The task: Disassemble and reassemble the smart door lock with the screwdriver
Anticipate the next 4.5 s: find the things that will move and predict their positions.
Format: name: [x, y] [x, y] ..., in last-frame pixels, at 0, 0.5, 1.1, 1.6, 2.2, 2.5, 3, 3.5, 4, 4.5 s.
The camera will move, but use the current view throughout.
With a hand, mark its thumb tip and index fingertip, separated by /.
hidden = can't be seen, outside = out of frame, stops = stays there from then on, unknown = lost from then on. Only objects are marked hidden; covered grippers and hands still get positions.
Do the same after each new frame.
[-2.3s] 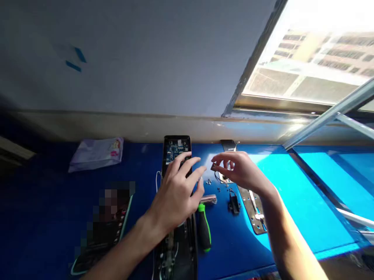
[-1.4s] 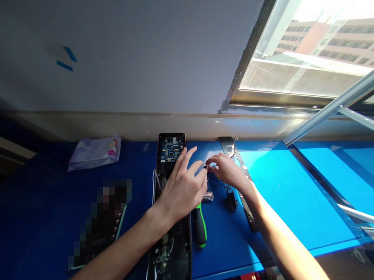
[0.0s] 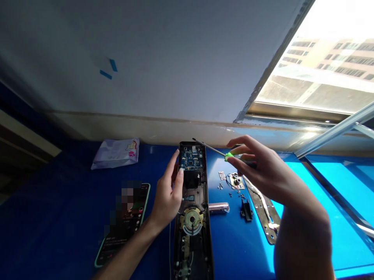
green and black screwdriver: [234, 159] [260, 142] [241, 154] [237, 158] [236, 161] [242, 160] [242, 163] [244, 169] [232, 180] [244, 176]
left hand: [182, 171]/[178, 151] [183, 174]/[179, 154] [184, 176]/[181, 156] [185, 176]/[180, 157] [192, 179]/[192, 164] [191, 179]/[192, 165] [191, 178]/[194, 169] [192, 179]/[194, 170] [188, 176]/[194, 168] [188, 177]/[194, 169]
right hand: [227, 158]/[227, 152] [242, 143]/[267, 117] [222, 152]/[232, 136] [218, 157]/[228, 139] [219, 158]/[230, 146] [223, 155]/[231, 146] [224, 155]/[230, 150] [222, 157]/[221, 154] [220, 162]/[208, 146] [236, 158]/[229, 152]

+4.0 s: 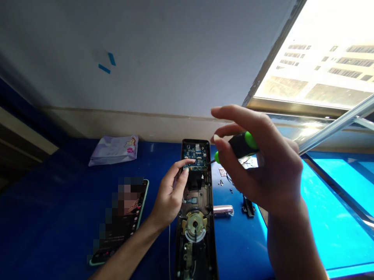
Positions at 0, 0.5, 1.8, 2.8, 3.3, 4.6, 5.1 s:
green and black screwdriver: [233, 149] [246, 147] [250, 148] [252, 146] [254, 146] [250, 145] [249, 146]
right hand: [220, 144]/[206, 124] [236, 140]/[228, 132] [232, 140]/[231, 132] [231, 139]/[233, 129] [239, 143]/[230, 125] [242, 152]/[235, 123] [235, 155]/[233, 121]

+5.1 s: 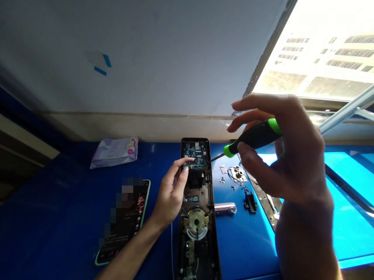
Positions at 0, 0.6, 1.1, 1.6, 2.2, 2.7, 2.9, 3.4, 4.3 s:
green and black screwdriver: [245, 142] [247, 139] [293, 131] [354, 128] [315, 158] [306, 154] [300, 156] [286, 138] [254, 128]
tiny black screw: hidden [211, 160] [240, 157] [230, 162] hidden hidden hidden hidden hidden
left hand: [187, 168]/[193, 161] [187, 167]/[191, 159] [205, 166]/[209, 155] [226, 162]/[228, 166] [224, 170]/[227, 177] [228, 165]/[231, 172] [230, 161]/[232, 165] [197, 152]/[198, 135] [190, 154]/[188, 134]
right hand: [233, 151]/[228, 117] [235, 139]/[229, 116] [279, 130]/[283, 104] [332, 125]/[335, 96] [307, 154]/[293, 137] [300, 153]/[286, 138] [291, 154]/[280, 140] [274, 131]/[267, 104] [240, 132]/[248, 91]

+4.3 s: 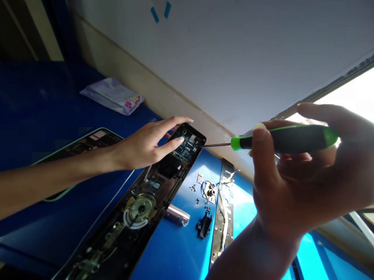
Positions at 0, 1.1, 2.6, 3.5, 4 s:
green and black screwdriver: [273, 141] [260, 116] [263, 121] [271, 121] [266, 118]
left hand: [183, 139]/[194, 121] [169, 148]/[180, 134] [169, 148]/[172, 139] [169, 147]/[173, 140] [168, 148]/[175, 139]
right hand: [254, 138]/[297, 92] [240, 114]/[273, 81] [252, 110]/[254, 91] [258, 109]/[258, 94] [254, 114]/[261, 87]

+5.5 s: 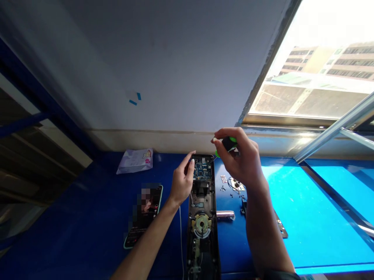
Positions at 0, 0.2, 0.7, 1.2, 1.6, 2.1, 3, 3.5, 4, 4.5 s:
green and black screwdriver: [224, 146] [229, 146] [230, 147] [232, 147] [232, 149] [237, 149] [233, 149] [230, 150] [230, 149] [237, 150]
right hand: [216, 143]/[214, 138] [219, 142]/[220, 142] [220, 142]/[218, 141] [220, 143]/[221, 138] [223, 145]/[221, 139] [222, 145]/[224, 140] [224, 146]/[220, 139] [223, 147]/[219, 142] [222, 146]/[221, 139] [224, 149]/[227, 142]

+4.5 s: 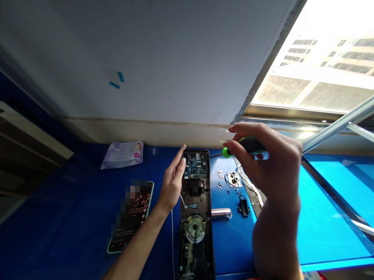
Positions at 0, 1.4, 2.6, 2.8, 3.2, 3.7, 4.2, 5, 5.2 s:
green and black screwdriver: [241, 148] [239, 144] [263, 143] [277, 144] [287, 143] [280, 153] [274, 157] [231, 134] [215, 134]
tiny black screw: hidden [208, 157] [214, 163] [211, 168] [218, 166] hidden hidden hidden hidden
left hand: [185, 159]/[185, 145] [191, 163]/[186, 145] [209, 173]/[206, 156] [210, 171]/[212, 168] [219, 169]/[222, 166] [222, 167]/[224, 174] [227, 174]/[228, 183] [188, 163]/[186, 148] [189, 167]/[187, 150]
right hand: [225, 146]/[228, 138] [233, 141]/[228, 124] [254, 145]/[272, 120] [266, 144]/[289, 122] [276, 143]/[297, 128] [272, 156]/[269, 139] [268, 160]/[262, 144] [223, 140]/[245, 104] [207, 142]/[226, 108]

